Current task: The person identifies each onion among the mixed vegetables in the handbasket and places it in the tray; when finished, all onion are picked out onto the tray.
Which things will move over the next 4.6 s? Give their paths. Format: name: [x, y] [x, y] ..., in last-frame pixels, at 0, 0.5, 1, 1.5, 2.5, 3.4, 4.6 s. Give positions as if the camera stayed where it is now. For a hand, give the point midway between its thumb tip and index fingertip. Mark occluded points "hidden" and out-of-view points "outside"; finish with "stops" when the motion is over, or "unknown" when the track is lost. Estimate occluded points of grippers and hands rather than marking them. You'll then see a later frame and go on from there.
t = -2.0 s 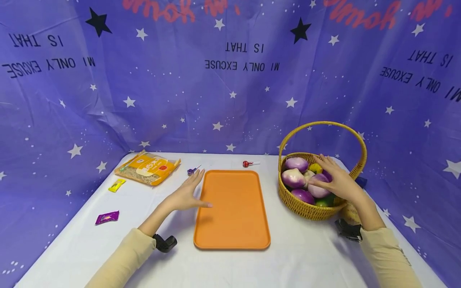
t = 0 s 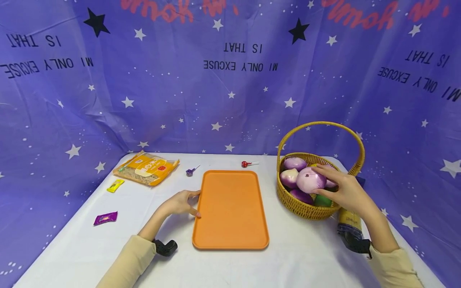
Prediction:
pale purple onion: [310, 180] [285, 184] [255, 181] [229, 182] [212, 178] stops
right hand: [313, 182] [288, 186] [258, 182] [229, 181] [212, 174] [211, 173] [249, 186]

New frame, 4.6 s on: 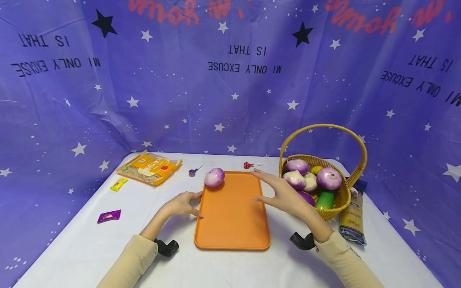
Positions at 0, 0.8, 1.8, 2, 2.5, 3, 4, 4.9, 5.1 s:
white and purple onion: [295, 179] [295, 179] [293, 179] [293, 179] [287, 177] [268, 181] [241, 176] [237, 176] [237, 177]
right hand: [252, 186] [294, 178] [292, 180] [293, 180] [288, 177] [271, 181] [238, 175] stops

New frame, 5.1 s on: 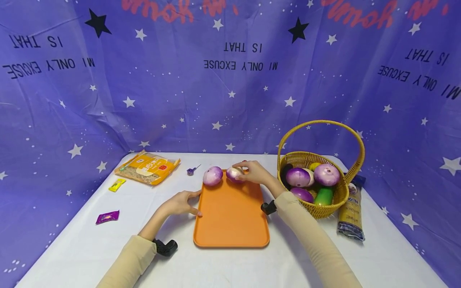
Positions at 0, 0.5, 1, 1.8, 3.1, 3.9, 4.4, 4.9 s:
deep purple onion: [297, 178] [297, 178] [297, 178] [297, 178] [297, 178] [297, 173] [281, 179] [257, 190]
right hand: [233, 173] [232, 176] [236, 174] [267, 183] [295, 174] [298, 171] [282, 180] [257, 191]

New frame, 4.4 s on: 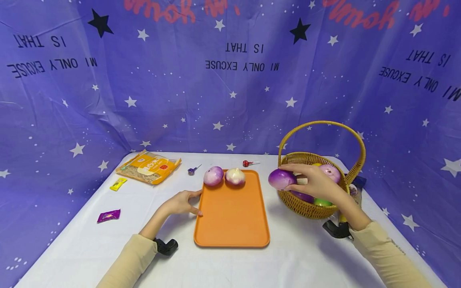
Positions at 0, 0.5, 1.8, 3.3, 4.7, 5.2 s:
deep purple onion: [282, 179] [258, 190] [225, 187] [223, 191] stops
right hand: [283, 180] [258, 191] [220, 188] [218, 191] [244, 196] [285, 192]

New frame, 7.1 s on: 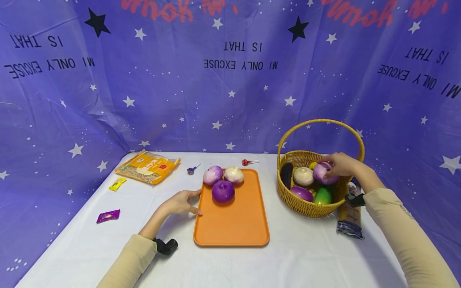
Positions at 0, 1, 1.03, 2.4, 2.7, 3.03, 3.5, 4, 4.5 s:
large light purple onion: [325, 173] [308, 178] [306, 178] [249, 186] stops
right hand: [320, 171] [305, 178] [304, 179] [244, 184] [243, 184] [242, 183] [242, 184] [249, 185] [273, 188]

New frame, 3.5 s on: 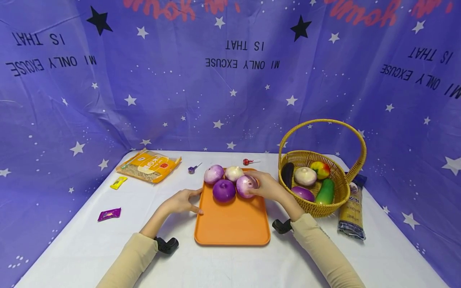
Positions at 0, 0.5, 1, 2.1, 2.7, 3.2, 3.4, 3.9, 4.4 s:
purple onion: [303, 194] [303, 194] [303, 194] [303, 194] [302, 192] [303, 190] [304, 187] [303, 180] [286, 185]
right hand: [243, 184] [250, 185] [275, 188] [297, 186] [297, 192] [298, 190] [299, 185] [299, 178] [283, 185]

